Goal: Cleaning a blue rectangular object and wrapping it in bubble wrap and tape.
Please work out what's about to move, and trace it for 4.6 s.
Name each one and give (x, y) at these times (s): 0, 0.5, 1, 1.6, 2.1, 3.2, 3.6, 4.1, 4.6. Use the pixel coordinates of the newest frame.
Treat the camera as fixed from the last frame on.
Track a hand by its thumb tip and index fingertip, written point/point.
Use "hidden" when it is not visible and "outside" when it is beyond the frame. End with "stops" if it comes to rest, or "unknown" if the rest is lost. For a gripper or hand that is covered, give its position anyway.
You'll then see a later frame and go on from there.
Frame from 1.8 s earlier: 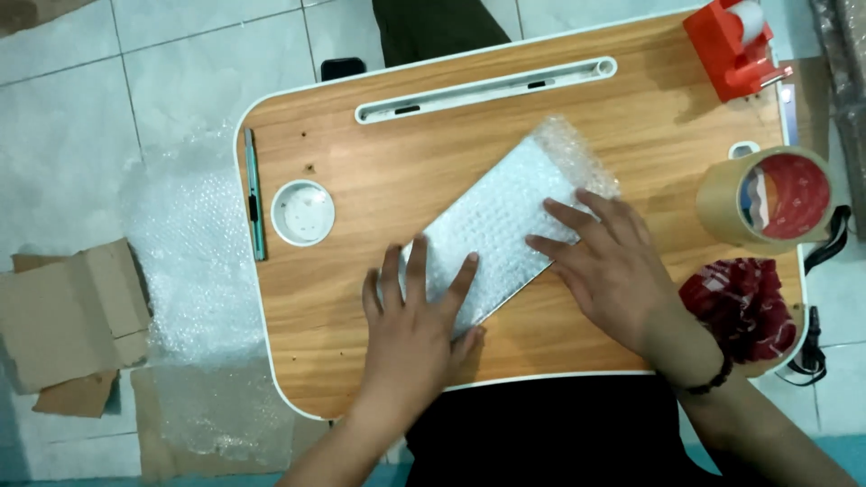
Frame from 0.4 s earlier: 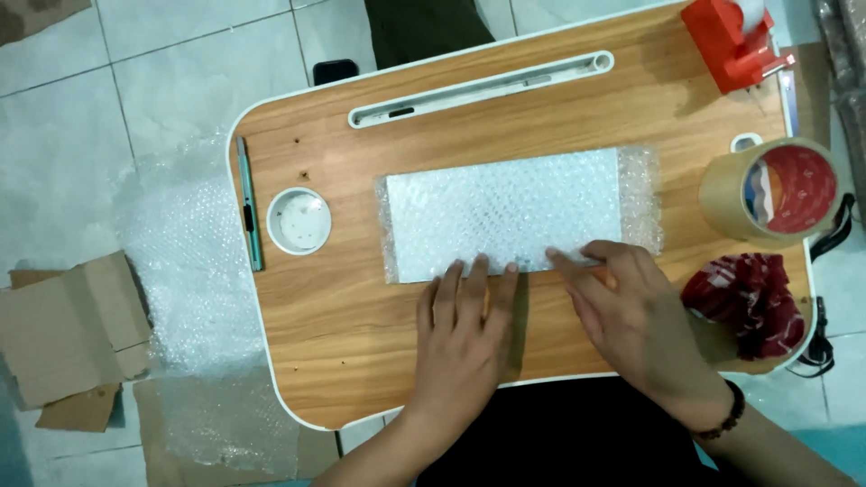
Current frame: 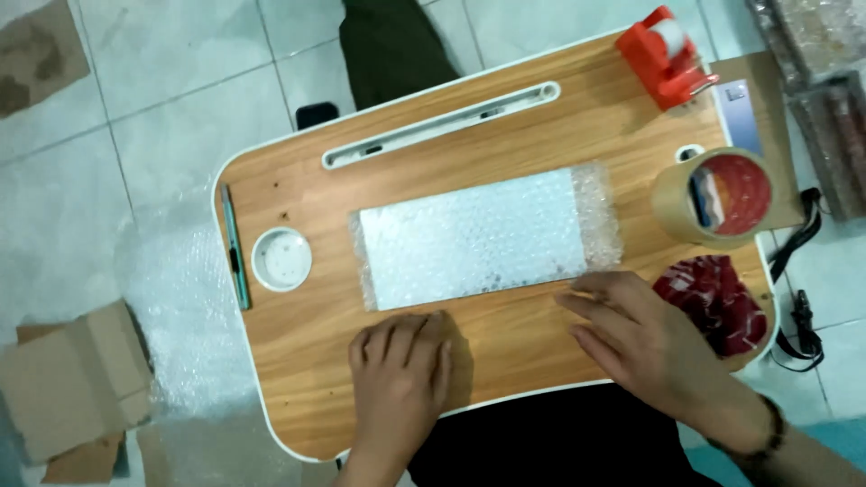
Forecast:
red tape dispenser: (663, 58) (663, 58) (528, 123) stops
small piece of clear tape: hidden hidden hidden hidden (565, 112) (584, 116) (599, 85) (512, 46) (555, 41)
left hand: (446, 339)/(441, 313) (510, 148)/(510, 118) (506, 155)/(503, 103) (497, 164)/(495, 118) stops
right hand: (575, 329)/(560, 298) (669, 118)/(707, 19) (570, 143)/(550, 87) (524, 111)/(562, 131) (581, 108)/(589, 119) (587, 127)/(593, 127) (606, 86)/(593, 94) (543, 109)/(512, 55) (588, 105)/(554, 50)

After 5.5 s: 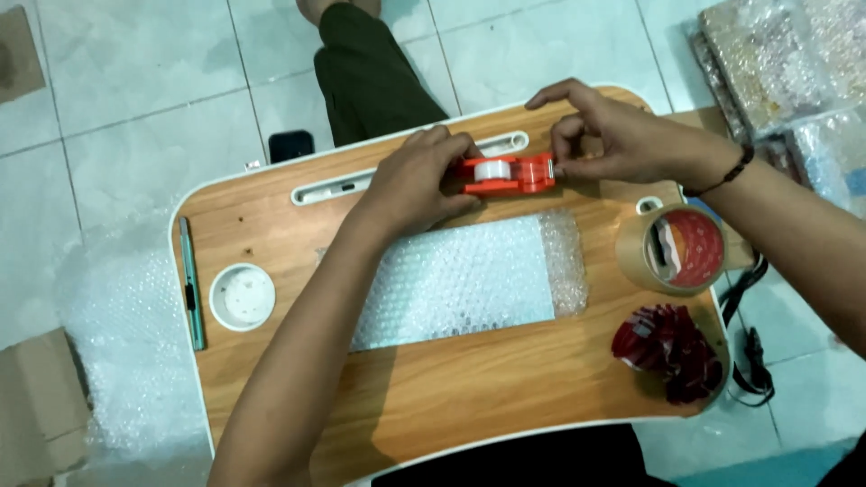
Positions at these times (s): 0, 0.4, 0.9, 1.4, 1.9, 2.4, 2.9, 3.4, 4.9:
small piece of clear tape: (529, 107) (530, 116) (532, 160) (534, 209) (535, 261) (536, 258) (589, 238) (601, 235) (581, 231)
small piece of clear tape: (558, 168) (560, 166) (619, 175) (586, 222) (558, 264) (532, 301) (527, 305) (541, 308) (536, 307)
left hand: (479, 205)/(475, 168) (477, 202)/(473, 168) (484, 213)/(476, 139) (457, 334)/(461, 278) (462, 342)/(481, 315) (484, 324)/(499, 309) (477, 319)/(496, 306) (471, 319)/(495, 301) (470, 315)/(486, 308)
right hand: (559, 173)/(530, 116) (557, 170)/(531, 120) (633, 191)/(647, 88) (553, 335)/(561, 283) (526, 316)/(532, 278) (534, 309)/(541, 262) (540, 318)/(577, 239) (549, 321)/(586, 236) (541, 318)/(576, 229)

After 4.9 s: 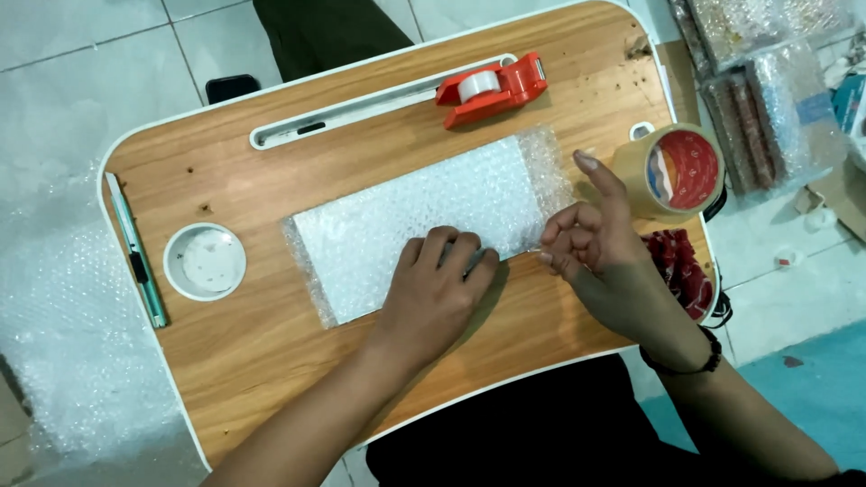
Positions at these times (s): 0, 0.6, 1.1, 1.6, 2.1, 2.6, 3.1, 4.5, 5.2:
bubble-wrapped light blue rectangular object: (425, 227) (425, 227) (425, 227) (425, 227) (425, 227) (425, 227) (433, 219) (448, 226) (467, 226)
small piece of clear tape: (586, 161) (606, 154) (584, 158) (557, 170) (555, 181) (563, 179) (566, 169) (613, 152) hidden
small piece of clear tape: (540, 248) (540, 236) (525, 237) (518, 238) (515, 251) (519, 249) (518, 247) (546, 227) (556, 219)
left hand: (470, 263)/(489, 253) (473, 264)/(489, 254) (473, 263)/(486, 255) (483, 263)/(489, 258) (489, 264)/(491, 259) (490, 256)/(481, 230) (458, 286)/(450, 191) (490, 283)/(461, 202) (487, 275)/(462, 204)
right hand: (545, 258)/(580, 160) (544, 238)/(595, 156) (525, 235)/(577, 163) (525, 235)/(561, 171) (521, 246)/(554, 186) (524, 245)/(568, 183) (527, 241)/(568, 171) (553, 219)/(612, 152) (561, 209)/(641, 159)

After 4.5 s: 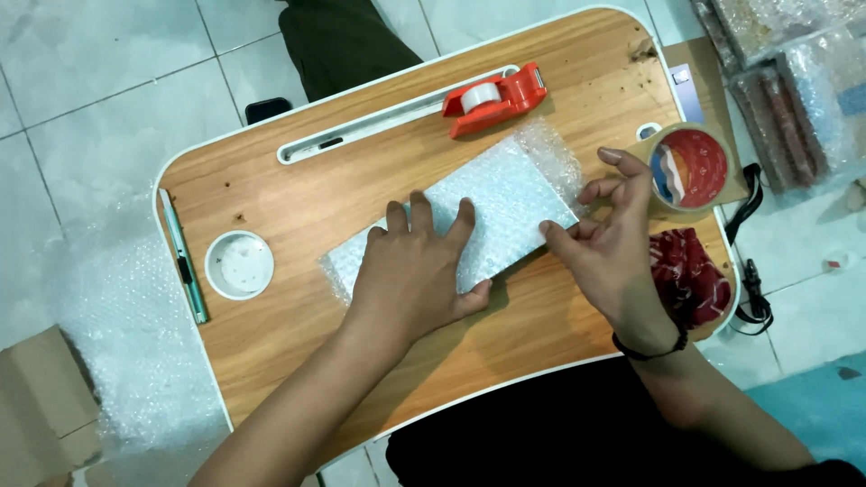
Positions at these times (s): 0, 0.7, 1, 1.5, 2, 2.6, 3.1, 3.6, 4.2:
bubble-wrapped light blue rectangular object: (453, 230) (467, 229) (466, 228) (473, 234) (457, 246) stops
small piece of clear tape: (609, 154) hidden hidden hidden (539, 267) (453, 327) (450, 357) (451, 364) (404, 350)
small piece of clear tape: (547, 229) (553, 220) (552, 212) hidden hidden hidden hidden hidden hidden
left hand: (491, 283)/(464, 207) (482, 273)/(463, 208) (476, 269)/(465, 207) (480, 289)/(466, 211) (455, 306)/(424, 236) (435, 342)/(436, 317) (436, 355)/(434, 354) (446, 363)/(444, 364) (398, 350)/(403, 349)
right hand: (554, 220)/(608, 154) (558, 210)/(632, 159) (561, 197)/(645, 155) (558, 231)/(630, 161) (535, 282)/(535, 273) (471, 349)/(459, 340) (462, 372)/(451, 366) (460, 378)/(448, 379) (463, 347)/(440, 317)

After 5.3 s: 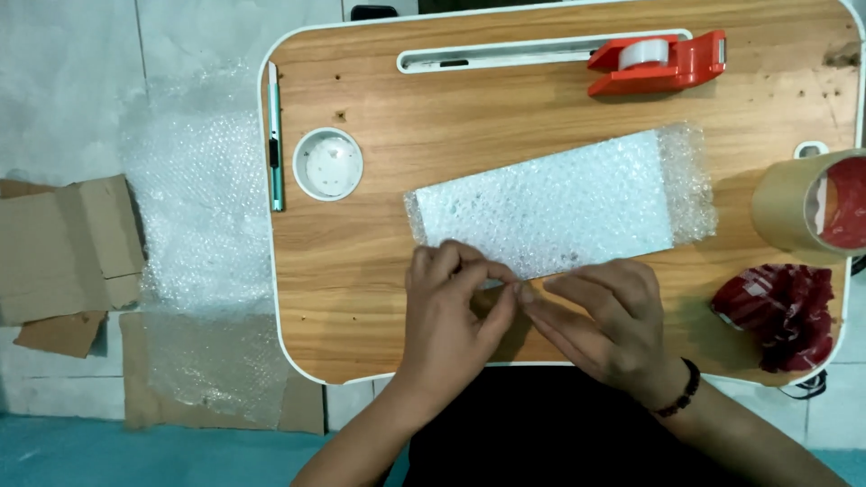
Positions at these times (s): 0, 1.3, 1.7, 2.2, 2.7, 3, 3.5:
bubble-wrapped light blue rectangular object: (555, 208) (555, 208) (555, 208) (555, 208) (569, 216) (587, 209) (612, 192)
small piece of clear tape: (518, 287) (518, 280) (514, 287) (520, 288) (532, 290) (544, 279) (551, 259)
left hand: (516, 286)/(511, 286) (511, 274)/(495, 245) (498, 262)/(491, 244) (494, 296)/(499, 226) (508, 288)/(504, 256) (518, 284)/(509, 254) (501, 271)/(545, 249)
right hand: (526, 307)/(530, 303) (516, 296)/(523, 295) (518, 303)/(521, 300) (520, 303)/(518, 297) (536, 303)/(534, 297) (546, 288)/(553, 292) (551, 266)/(551, 274)

